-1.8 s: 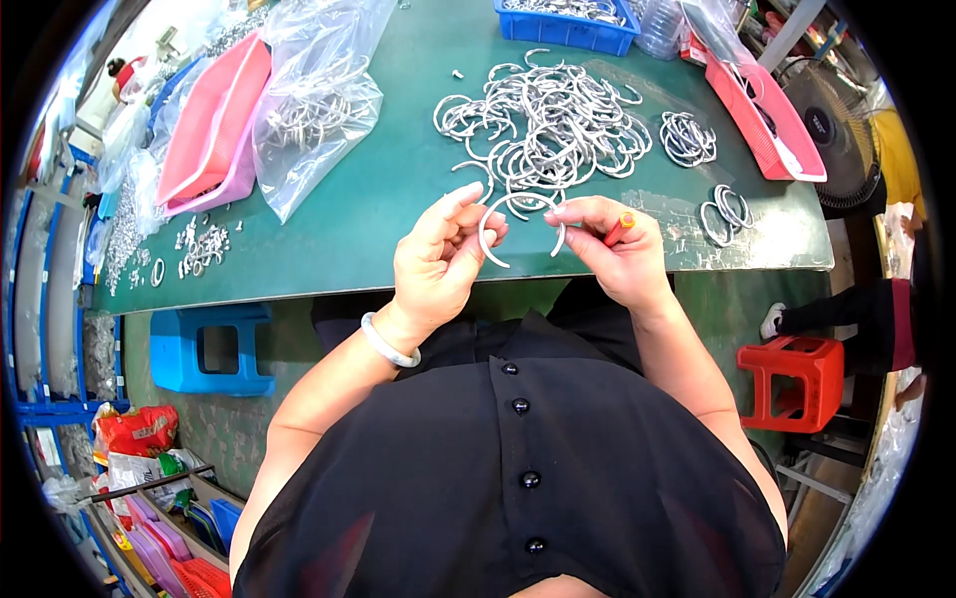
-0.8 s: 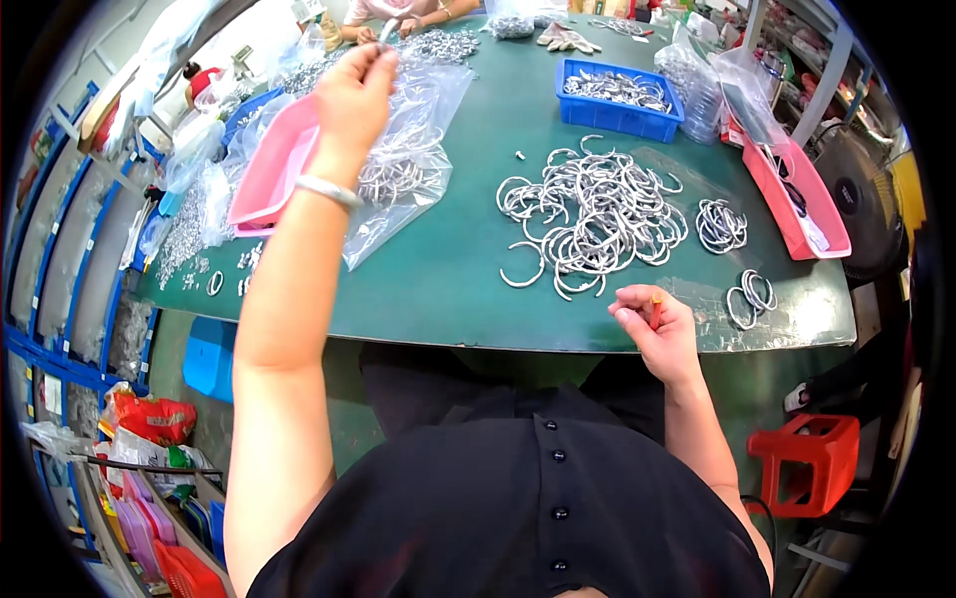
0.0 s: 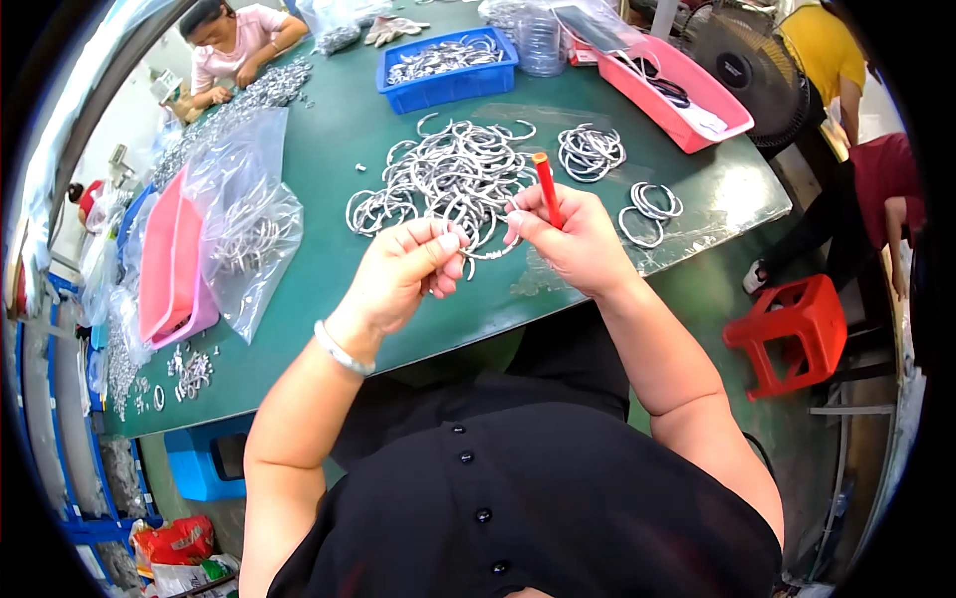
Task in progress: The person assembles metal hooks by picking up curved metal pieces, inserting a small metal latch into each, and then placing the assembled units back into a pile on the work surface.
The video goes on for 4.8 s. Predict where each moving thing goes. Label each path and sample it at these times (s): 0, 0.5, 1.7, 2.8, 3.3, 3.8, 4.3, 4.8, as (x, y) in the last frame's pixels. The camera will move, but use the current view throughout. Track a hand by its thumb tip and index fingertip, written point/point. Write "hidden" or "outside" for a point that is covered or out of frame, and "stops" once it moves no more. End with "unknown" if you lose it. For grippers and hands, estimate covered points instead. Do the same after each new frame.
red pencil: (551, 200) (623, 108) (497, 158) (432, 137) (468, 149) (481, 142) (460, 179) (401, 347)
left hand: (451, 235)/(462, 237) (390, 264)/(398, 258) (384, 296)/(388, 287) (386, 295)/(391, 285) unknown
right hand: (515, 212)/(511, 215) (617, 124)/(623, 126) (506, 171)/(515, 176) (463, 140)/(474, 137) (505, 141)/(513, 145) (502, 162)/(515, 161) (478, 200)/(491, 196) (412, 324)/(408, 310)

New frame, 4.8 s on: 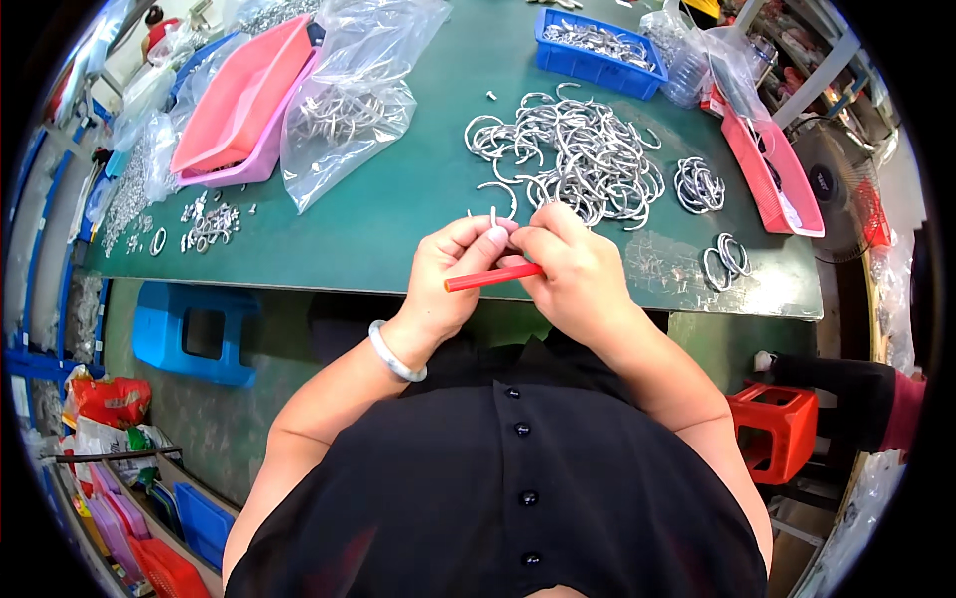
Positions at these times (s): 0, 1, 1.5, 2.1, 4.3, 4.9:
red pencil: (505, 275) (599, 229) (596, 233) (612, 255) (603, 275) (613, 268)
hinged silver metal ring: (500, 223) (515, 238) (515, 235) (502, 254) stops
left hand: (499, 231)/(514, 227) (481, 237)/(496, 229) (479, 228)/(490, 226) (482, 239)/(487, 239) (483, 244)/(488, 235) (478, 240)/(484, 232)
right hand: (526, 257)/(531, 241) (563, 229)/(554, 239) (558, 241)/(549, 246) (627, 217)/(576, 255) (560, 265)/(568, 273) (584, 250)/(581, 265)

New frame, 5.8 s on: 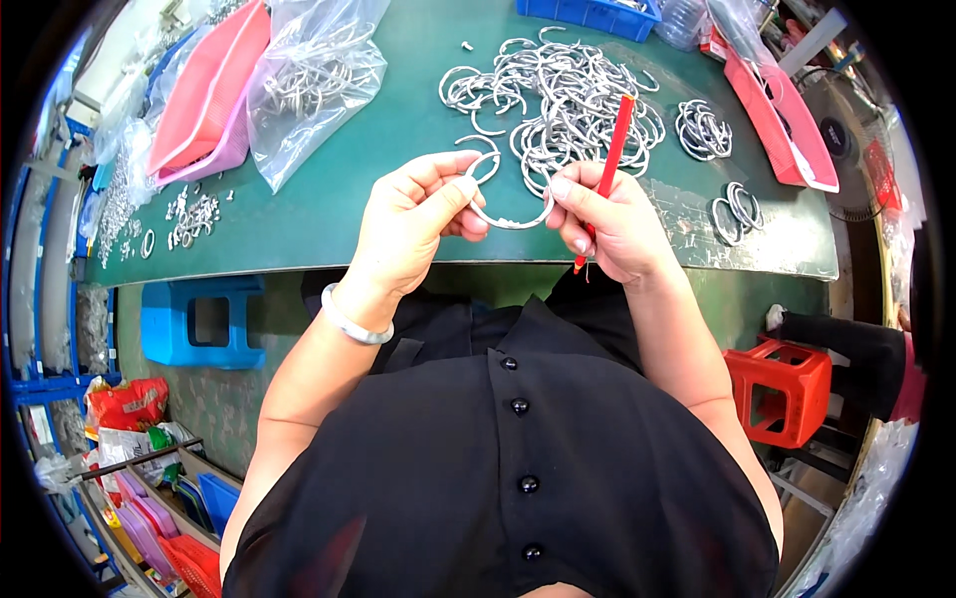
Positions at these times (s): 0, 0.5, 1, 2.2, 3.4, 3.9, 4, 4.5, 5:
red pencil: (605, 182) (603, 181) (632, 191) (616, 237) (581, 193) (625, 210) (627, 208) (606, 199) (603, 199)
hinged silver metal ring: (509, 194) (511, 190) (498, 213) (500, 218) (488, 198) (518, 199) (520, 198) (514, 200) (512, 203)
left hand: (467, 179)/(476, 162) (465, 174)/(478, 159) (472, 197)/(477, 190) (476, 201)/(479, 196) (459, 191)/(476, 169) (466, 205)/(482, 176) (470, 207)/(489, 179) (471, 189)/(478, 161) (470, 186)/(483, 188)
right hand: (558, 182)/(560, 197) (558, 177)/(558, 194) (636, 151)/(588, 182) (576, 221)/(578, 231) (517, 210)/(519, 209) (565, 212)/(563, 201) (565, 212)/(563, 200) (559, 205)/(560, 209) (556, 203)/(561, 211)

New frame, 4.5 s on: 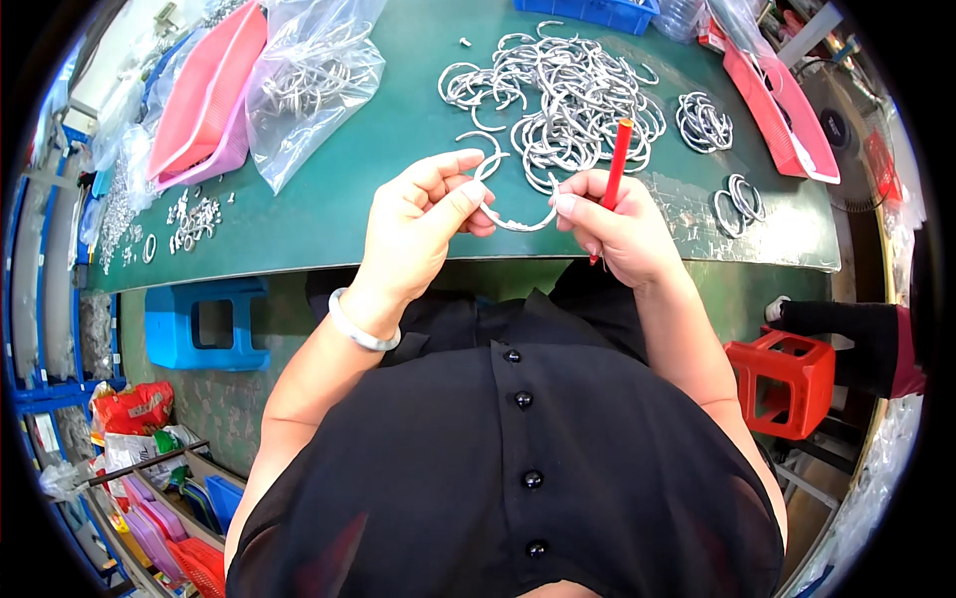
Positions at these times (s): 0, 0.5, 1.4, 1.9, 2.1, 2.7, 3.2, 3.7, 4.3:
red pencil: (609, 194) (607, 194) (608, 197) (604, 185) (564, 191) (715, 120) (749, 109) (592, 136) (609, 136)
hinged silver metal ring: (517, 196) (516, 199) (440, 187) (472, 197) (492, 187) hidden hidden hidden hidden
left hand: (474, 186)/(480, 157) (473, 183)/(486, 184) (471, 170)/(487, 178) (498, 181)/(510, 192) (488, 171)/(494, 171) (498, 175)/(505, 170) (494, 186)/(501, 179) unknown
right hand: (563, 201)/(563, 204) (559, 199)/(565, 207) (558, 198)/(551, 206) (546, 200)/(540, 199) (519, 205)/(525, 206) (683, 130)/(685, 142) (738, 114)/(745, 120) (593, 143)/(603, 127) (617, 153)/(620, 139)

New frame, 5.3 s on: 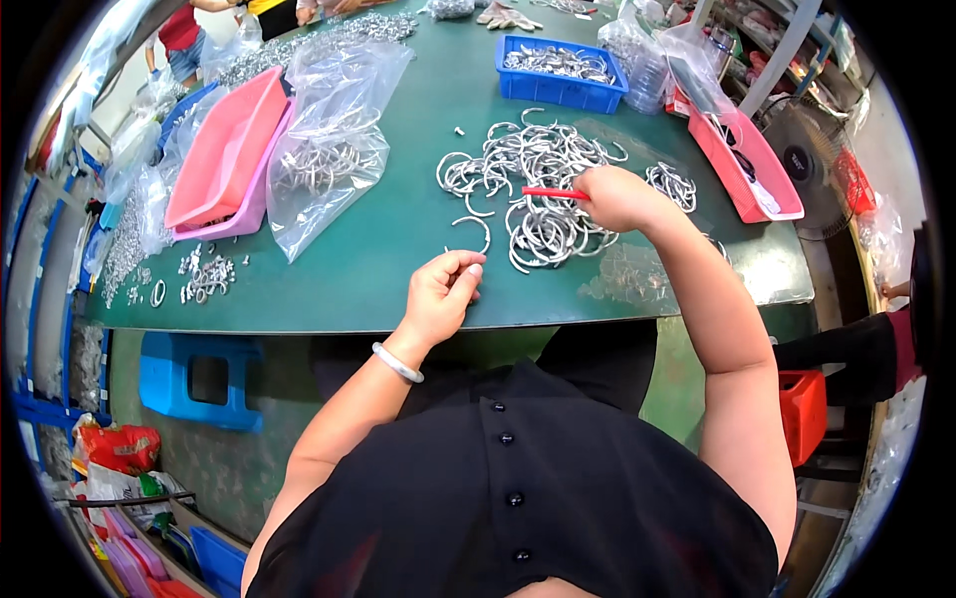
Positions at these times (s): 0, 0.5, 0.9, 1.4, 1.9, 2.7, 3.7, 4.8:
red pencil: (565, 194) (592, 157) (611, 153) (493, 292) (620, 237) (563, 252) (566, 259) (599, 293)
hinged silver metal ring: hidden hidden (598, 178) (488, 239) (497, 251) (485, 274) (497, 282) (489, 283)
right hand: (593, 198)/(587, 195) (597, 190)/(600, 191) (590, 176)/(599, 182) (509, 266)/(500, 241) (562, 232)/(558, 211) (525, 260)/(525, 267) (527, 268)/(520, 269) (534, 294)/(529, 284)

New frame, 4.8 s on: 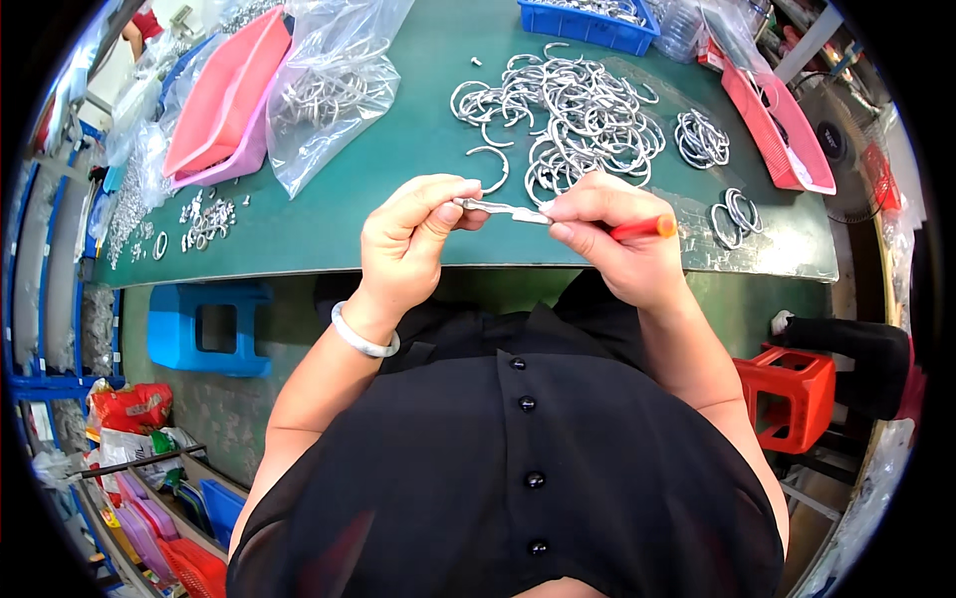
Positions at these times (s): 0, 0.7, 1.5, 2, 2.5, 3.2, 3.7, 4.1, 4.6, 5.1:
red pencil: (630, 230) (589, 167) (589, 177) (599, 194) (631, 197) (659, 206) (537, 225) (487, 219) (473, 233) (603, 200)
hinged silver metal ring: (505, 211) (507, 193) (511, 192) (430, 188) (428, 180) hidden hidden hidden hidden hidden
clear plastic bag of metal pieces: (332, 84) (332, 84) (332, 84) (332, 84) (332, 84) (332, 84) (323, 80) (308, 74) (302, 84) (302, 84)
left hand: (460, 204)/(477, 186) (466, 193)/(493, 198) (471, 195)/(491, 201) (454, 183)/(475, 192) (457, 174)/(478, 184) outside (281, 14)/(260, 23) (211, 127)/(197, 153) (407, 198)/(402, 180) (455, 196)/(470, 201)
right hand: (557, 226)/(551, 213) (534, 175)/(534, 184) (543, 174)/(545, 190) (553, 195)/(543, 205) (589, 188)/(577, 197) (627, 194)/(613, 198) (552, 223)/(548, 210) (514, 207)/(513, 199) (505, 213)/(504, 206) (566, 192)/(564, 183)

